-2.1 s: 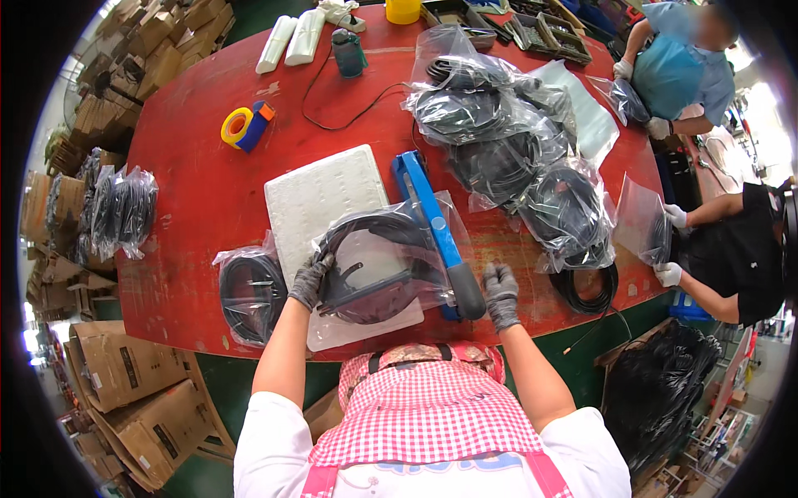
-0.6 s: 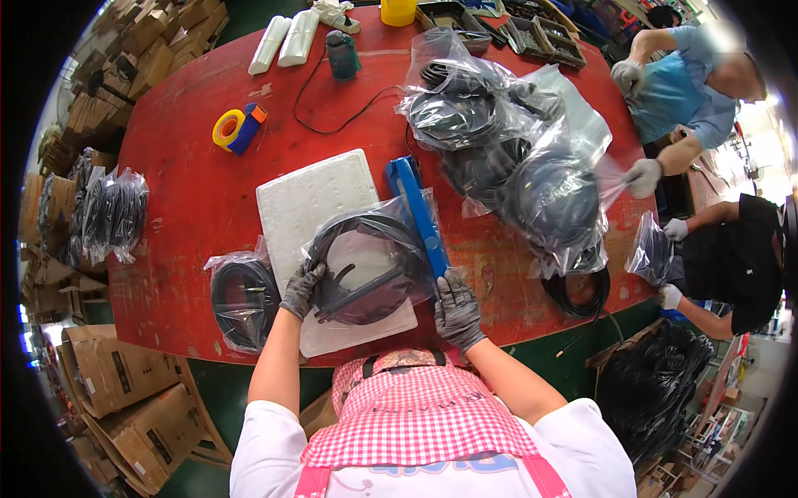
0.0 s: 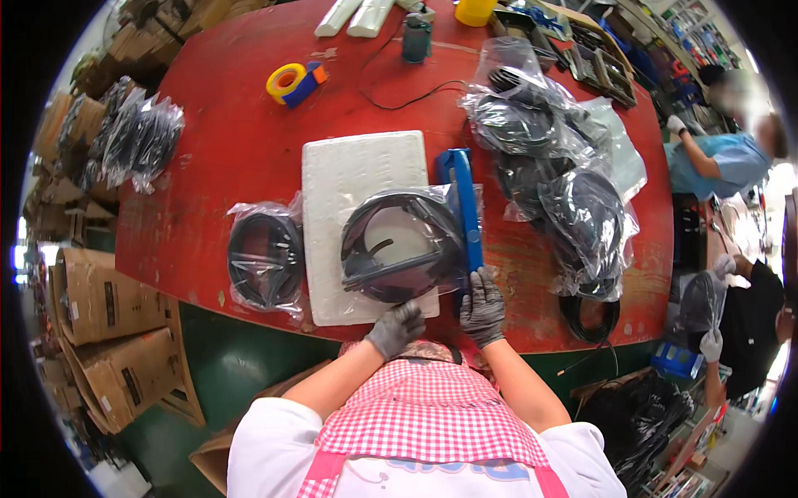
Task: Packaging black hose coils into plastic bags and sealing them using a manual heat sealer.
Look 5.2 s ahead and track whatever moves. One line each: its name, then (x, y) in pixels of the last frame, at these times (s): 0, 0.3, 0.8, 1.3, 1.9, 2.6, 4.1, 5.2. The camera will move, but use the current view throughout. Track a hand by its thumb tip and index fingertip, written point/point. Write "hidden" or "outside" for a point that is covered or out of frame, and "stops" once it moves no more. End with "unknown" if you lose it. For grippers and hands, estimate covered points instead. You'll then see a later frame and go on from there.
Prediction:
bagged black hose coil: (401, 247) (405, 244) (403, 243) (394, 240) (278, 249) (260, 249) (258, 257) (258, 257)
bagged black hose coil: hidden hidden (586, 180) (586, 180) (586, 180) (586, 180) (618, 170) (412, 254)
left hand: (412, 305)/(415, 305) (415, 275)/(420, 277) (416, 273)/(417, 277) (408, 266)/(404, 271) (239, 249)/(242, 238) (298, 264)/(268, 241) (381, 305)/(384, 299) (377, 240)/(374, 238)
right hand: (471, 296)/(477, 274) (472, 296)/(479, 273) (470, 295)/(477, 273) (535, 278)/(533, 263) (555, 300)/(553, 294) (522, 308)/(521, 304) (656, 137)/(645, 137) (504, 289)/(501, 307)

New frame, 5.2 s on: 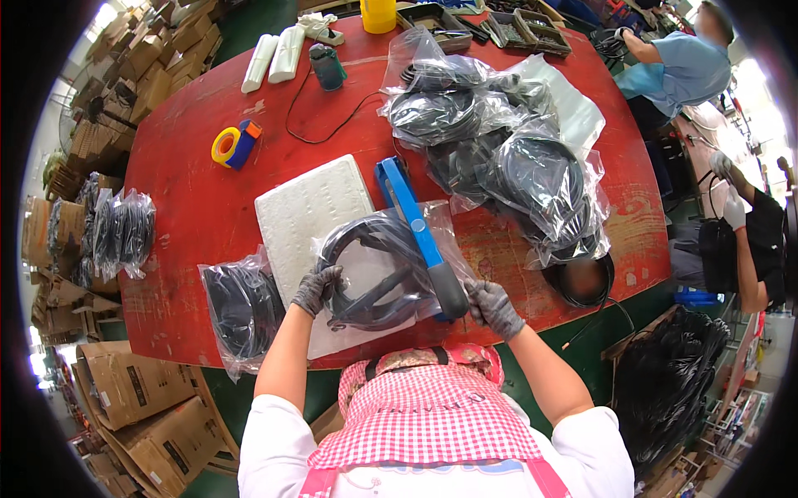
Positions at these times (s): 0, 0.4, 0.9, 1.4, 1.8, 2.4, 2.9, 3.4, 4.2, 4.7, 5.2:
bagged black hose coil: (378, 270) (374, 265) (370, 278) (369, 277) (372, 275) (375, 274) (371, 274) (382, 276) (242, 304) (249, 304) (233, 309)
left hand: (338, 268)/(337, 266) (335, 266)/(334, 262) (330, 276)/(328, 270) (330, 276)/(327, 272) (331, 274)/(327, 269) (371, 321)/(375, 322) (338, 265)/(310, 250) (347, 264)/(330, 254) (202, 335)/(206, 326) (229, 319)/(201, 317) (242, 317)/(220, 306)
right hand: (467, 280)/(471, 299) (464, 271)/(463, 278) (428, 308)/(444, 264) (438, 301)/(438, 277) (439, 299)/(437, 276) (442, 298)/(439, 275) (442, 297)/(438, 276) (480, 299)/(465, 303) (252, 297)/(266, 289) (259, 302)/(281, 295) (385, 363)/(389, 360)

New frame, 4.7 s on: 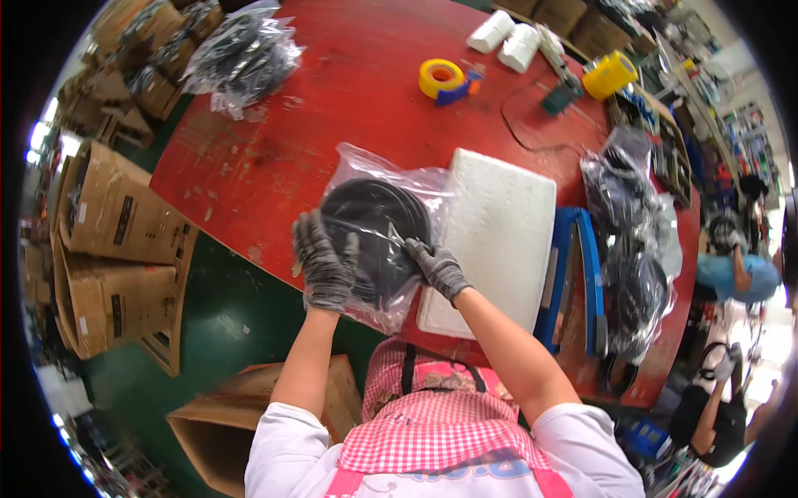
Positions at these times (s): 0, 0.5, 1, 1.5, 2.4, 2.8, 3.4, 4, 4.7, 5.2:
blue manual heat sealer: (583, 281) (583, 281) (583, 281) (583, 281) (583, 281) (583, 281) (583, 281) (583, 268) (565, 273) (565, 273)
bagged black hose coil: (373, 237) (346, 229) (371, 231) (364, 238) stops
bagged black hose coil: (640, 293) (640, 293) (640, 293) (615, 276) (509, 336) (514, 305) (495, 271) stops
left hand: (357, 242)/(319, 217) (371, 249)/(348, 220) (408, 264)/(388, 227) (448, 332)/(445, 310) (458, 329)/(466, 318) (496, 283)/(494, 276) (488, 246)/(486, 236) (486, 245)/(482, 238) (483, 242)/(476, 235) (487, 240)/(474, 228)
right hand: (408, 247)/(419, 252) (504, 369)/(503, 367) (644, 354)/(636, 353) (656, 289)/(647, 299) (584, 377)/(578, 382) (565, 359)/(550, 374) (573, 254)/(566, 263) (564, 325)/(585, 301) (549, 332)/(561, 314) (550, 331)/(561, 313)

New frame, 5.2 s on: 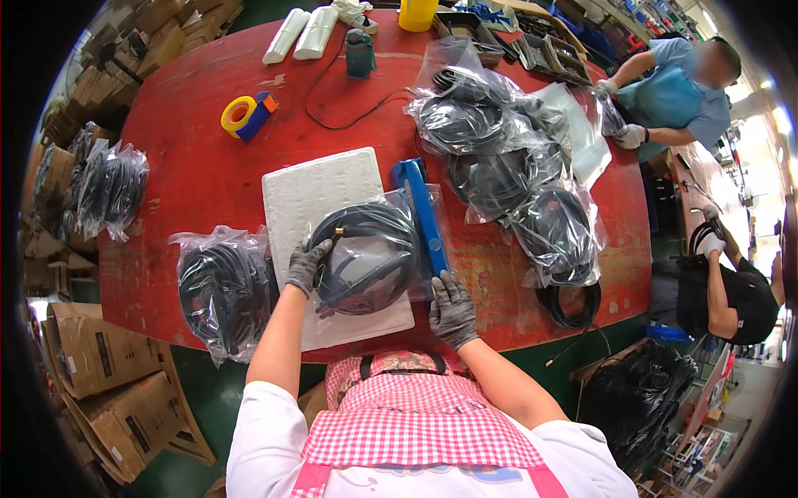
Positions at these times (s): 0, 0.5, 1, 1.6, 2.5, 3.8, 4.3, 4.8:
bagged black hose coil: (365, 256) (366, 258) (366, 255) (347, 245) (223, 286) (206, 293) stops
bagged black hose coil: hidden hidden hidden hidden hidden (510, 207) (664, 255) (358, 345)
left hand: (327, 242)/(318, 234) (386, 323)/(388, 320) (382, 285)/(380, 290) (346, 267)/(345, 272) (189, 284)/(193, 276) (379, 350)/(372, 327) (360, 313)/(390, 302) (299, 338)/(313, 332)
right hand: (438, 302)/(438, 279) (439, 302)/(439, 279) (441, 301)/(439, 278) (487, 259)/(483, 238) (233, 282)/(259, 283) (579, 212)/(572, 219) (621, 350)/(620, 337) (437, 355)/(436, 359)

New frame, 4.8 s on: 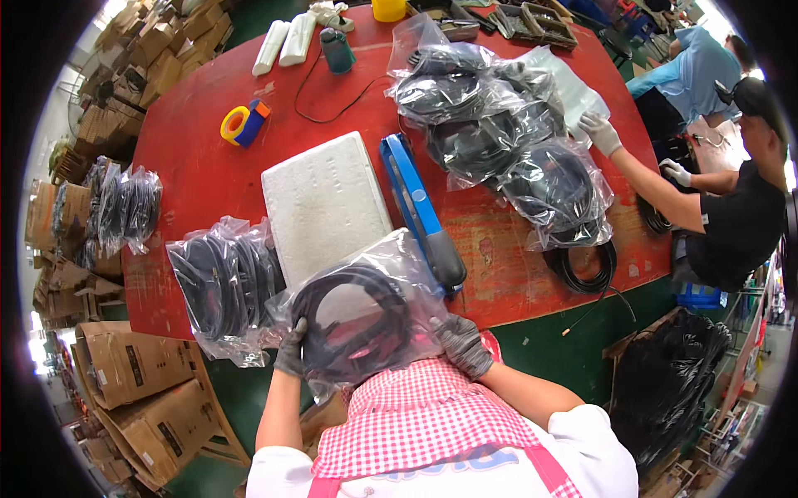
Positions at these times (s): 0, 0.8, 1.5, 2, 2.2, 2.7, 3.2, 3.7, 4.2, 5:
bagged black hose coil: (357, 319) (364, 241) (362, 239) (362, 240) (362, 240) (363, 239) (362, 240) (369, 253) (343, 294) (201, 288)
left hand: (302, 318)/(318, 313) (316, 238)/(324, 242) (319, 239)/(324, 239) (321, 237)/(325, 238) (321, 239)/(325, 240) (321, 238)/(324, 239) (320, 237)/(325, 238) (325, 258)/(328, 255) (334, 321)/(332, 309) (205, 309)/(200, 303)
right hand: (434, 322)/(435, 327) (473, 236)/(476, 240) (434, 271)/(430, 248) (436, 271)/(430, 248) (436, 271)/(430, 248) (436, 272)/(429, 248) (436, 270)/(429, 248) (483, 246)/(480, 242) (397, 297)/(391, 295) (238, 275)/(256, 246)

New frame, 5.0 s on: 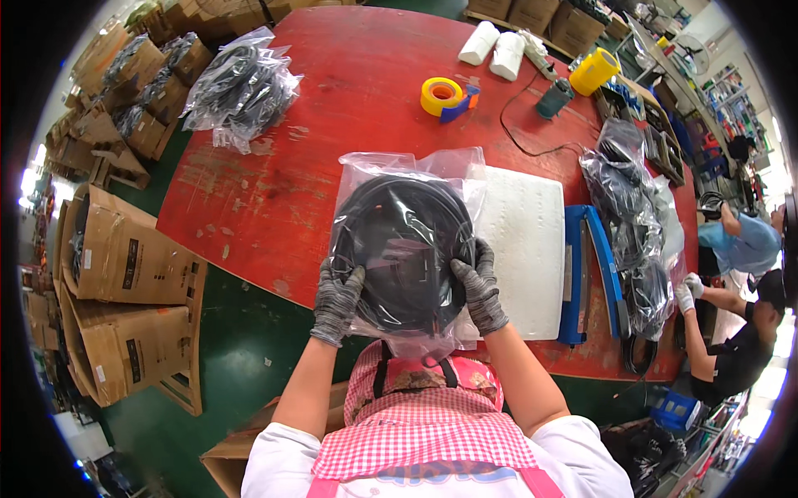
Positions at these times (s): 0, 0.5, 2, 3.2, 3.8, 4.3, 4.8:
bagged black hose coil: (403, 251) (399, 248) (191, 161) (210, 167) stops
bagged black hose coil: (648, 296) (648, 296) (648, 296) (648, 296) (648, 296) (635, 295) (612, 288)
left hand: (361, 272)/(338, 257) (422, 294)/(391, 241) (200, 175)/(197, 149) (426, 330)/(429, 303) (475, 326)/(483, 291) (495, 344)/(502, 313) (492, 354)/(491, 321)
right hand: (455, 261)/(471, 239) (435, 277)/(422, 282) (262, 188)/(247, 191) (466, 355)/(457, 358) (545, 363)/(536, 363) (663, 330)/(655, 329) (649, 305)/(647, 309)

